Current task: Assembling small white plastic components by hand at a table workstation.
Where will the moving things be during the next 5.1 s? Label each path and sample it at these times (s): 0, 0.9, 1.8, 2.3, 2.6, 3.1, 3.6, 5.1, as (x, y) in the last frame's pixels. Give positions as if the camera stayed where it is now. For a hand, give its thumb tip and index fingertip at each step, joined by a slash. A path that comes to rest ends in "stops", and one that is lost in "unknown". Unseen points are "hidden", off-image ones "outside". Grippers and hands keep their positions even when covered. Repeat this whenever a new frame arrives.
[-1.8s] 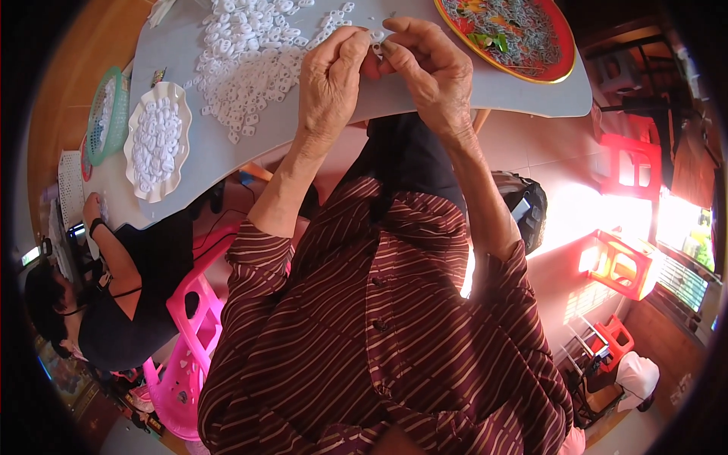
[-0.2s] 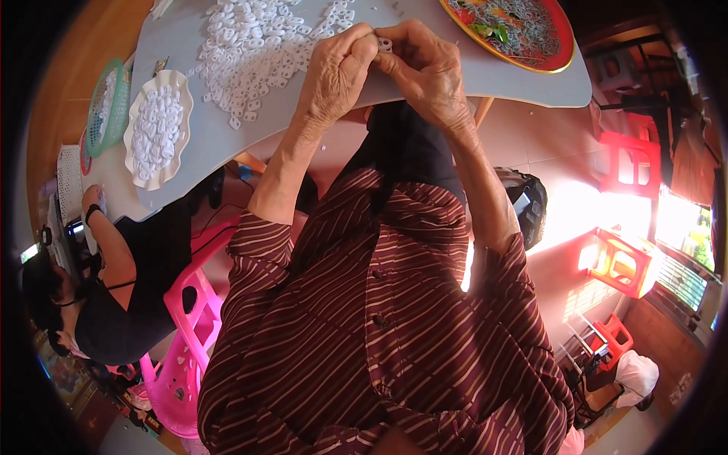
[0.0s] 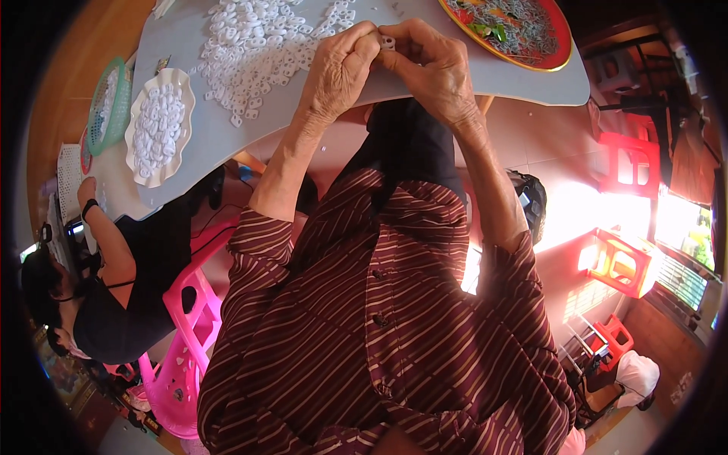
small white plastic component: hidden hidden hidden hidden hidden hidden (335, 20) (358, 47)
left hand: (374, 35)/(371, 40) (377, 34)/(374, 44) (368, 42)/(367, 50) (367, 57)/(364, 58) (367, 56)/(366, 58) (333, 37)/(337, 37) (331, 24)/(334, 24) (351, 43)/(360, 49)
right hand: (380, 53)/(384, 34) (384, 55)/(387, 39) outside outside outside (340, 4)/outside (349, 23)/(339, 18) outside

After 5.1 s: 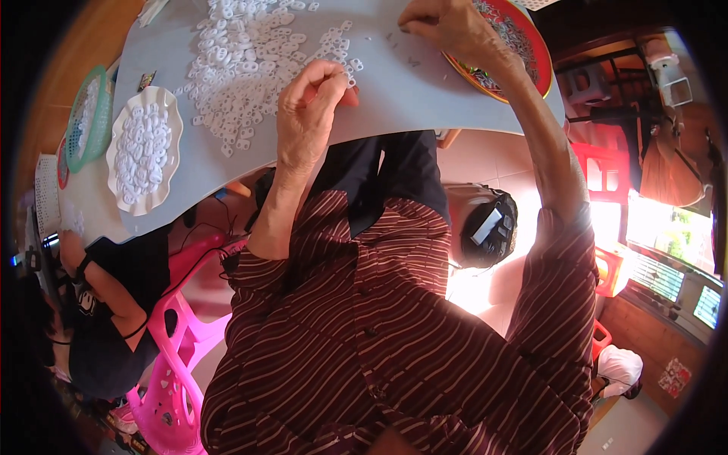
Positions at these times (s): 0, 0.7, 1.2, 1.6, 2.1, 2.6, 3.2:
left hand: (343, 76)/(350, 82) (348, 80)/(351, 84) (344, 70)/(350, 73) (353, 71)/(357, 75) stops
right hand: (417, 15)/(412, 12) (391, 43)/(388, 37) (371, 65)/(362, 67) (376, 61)/(370, 50) (372, 64)/(370, 50) (369, 68)/(367, 72) (375, 58)/(369, 66)

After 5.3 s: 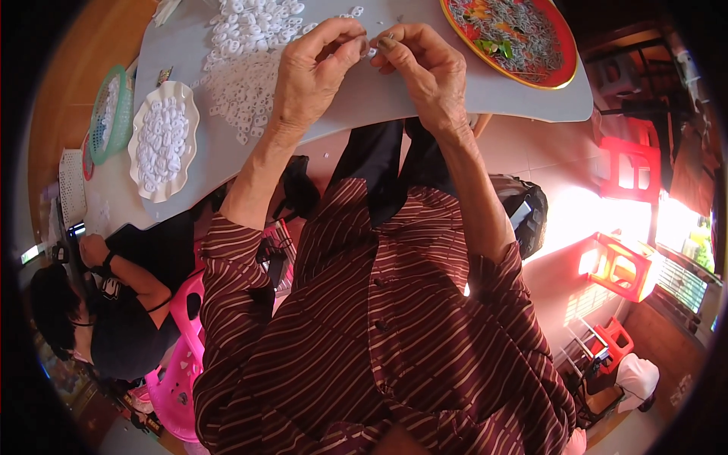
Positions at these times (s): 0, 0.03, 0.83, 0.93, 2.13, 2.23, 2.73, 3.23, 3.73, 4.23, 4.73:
small white plastic cap: (359, 32) (359, 32) (372, 29) (372, 29) (375, 43) (376, 45) (376, 53) (377, 47) (378, 50) (377, 51) (379, 56)
left hand: (365, 46)/(362, 36) (363, 43)/(360, 34) (361, 29)/(365, 20) (362, 29)/(366, 21) (366, 39)/(362, 45) (364, 39)/(361, 45) (366, 48)/(364, 45) (367, 41)/(365, 45) (369, 42)/(366, 49) (366, 44)/(366, 46) (369, 50)/(370, 51)
right hand: (388, 43)/(384, 36) (385, 45)/(382, 38) (376, 55)/(384, 31) (376, 55)/(384, 31) (377, 60)/(383, 36) (373, 61)/(378, 38) (366, 70)/(374, 48) (375, 62)/(376, 39) (375, 68)/(377, 39) (364, 70)/(377, 48) (368, 68)/(379, 56)

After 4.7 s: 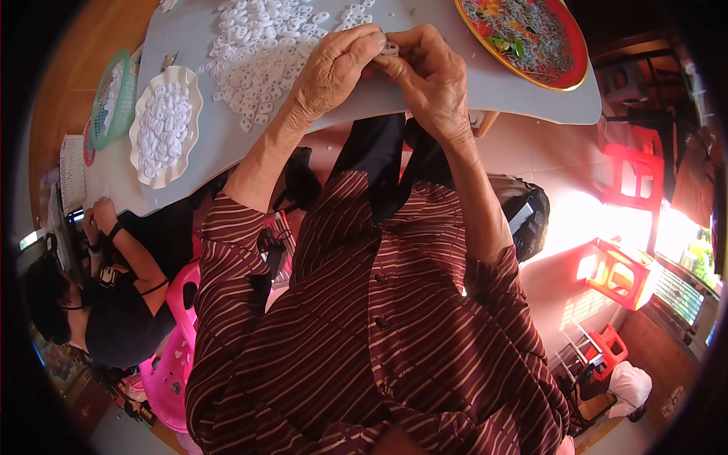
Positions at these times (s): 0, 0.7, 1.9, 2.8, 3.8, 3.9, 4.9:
small white plastic component: (389, 51) (391, 35) hidden hidden hidden hidden hidden
small white plastic cap: (390, 47) (392, 32) hidden hidden hidden hidden hidden
small white plastic component: hidden hidden hidden hidden (361, 30) (362, 30) (342, 28)
left hand: (380, 40)/(380, 42) (378, 29)/(375, 34) (319, 21)/(339, 46) (289, 20)/(313, 26) (352, 33)/(358, 37) (350, 35)/(356, 39) (331, 29)/(342, 33)
right hand: (378, 58)/(390, 46) (393, 40)/(391, 33) outside (342, 3)/outside (386, 10)/(382, 11) (394, 7)/(389, 8) (424, 1)/outside

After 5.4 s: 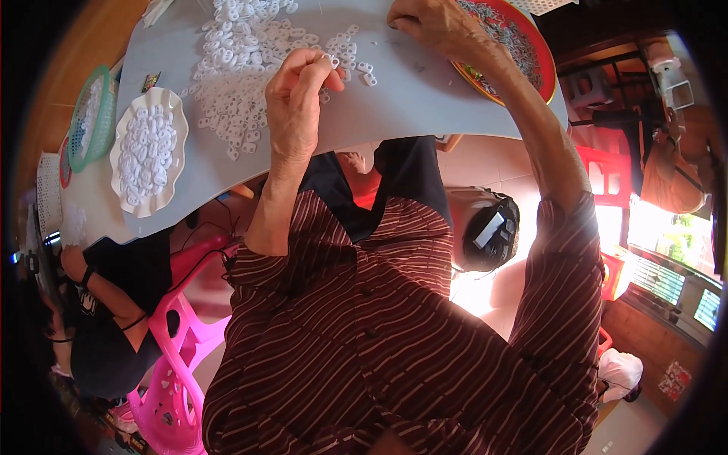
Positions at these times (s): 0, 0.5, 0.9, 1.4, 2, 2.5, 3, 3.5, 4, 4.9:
small white plastic component: (332, 61) (337, 62) (338, 64) (378, 58) (364, 63) (364, 65) (363, 65) (366, 66) stops
left hand: (323, 62)/(332, 66) (326, 63)/(335, 68) (328, 64)/(338, 71) (371, 60)/(369, 59) (354, 59)/(359, 67) (353, 63)/(356, 68) (358, 65)/(361, 69) (357, 66)/(356, 71) (364, 70)/(362, 72) (363, 66)/(362, 68)
right hand: (399, 19)/(405, 24) (400, 23)/(404, 20) (396, 24)/(391, 24) (386, 44)/(378, 28) (378, 61)/(367, 36) (378, 64)/(369, 39) (379, 64)/(371, 40) (380, 58)/(373, 45) (376, 59)/(370, 61) (373, 56)/(375, 64)

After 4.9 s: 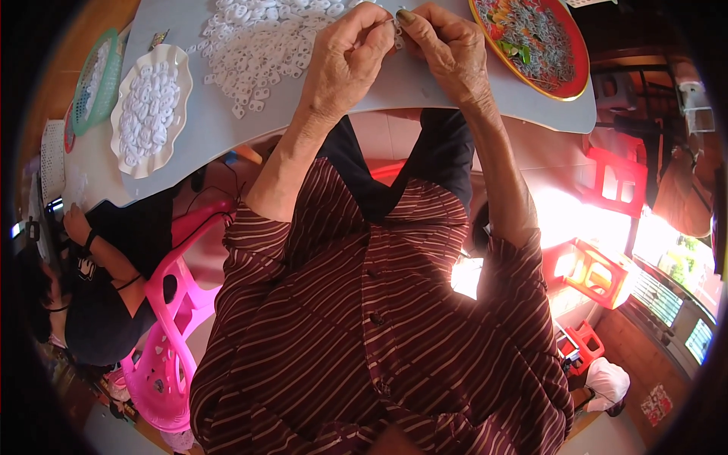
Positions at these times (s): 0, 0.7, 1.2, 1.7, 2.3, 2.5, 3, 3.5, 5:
small white plastic cap: hidden hidden hidden hidden outside (381, 8) (384, 16) (397, 15) (394, 19)
left hand: (392, 28)/(390, 31) (392, 29)/(393, 33) (381, 23)/(383, 24) outside outside (372, 3)/(381, 9) (375, 9)/(378, 18) (389, 13)/(379, 22) (384, 15)/(380, 13)
right hand: (403, 20)/(404, 30) (404, 21)/(402, 27) (402, 22)/(398, 26) (403, 22)/(398, 24) (405, 23)/(396, 18) (401, 23)/(396, 9) (394, 31)/(395, 7) (397, 28)/(395, 7) (387, 36)/(393, 14)

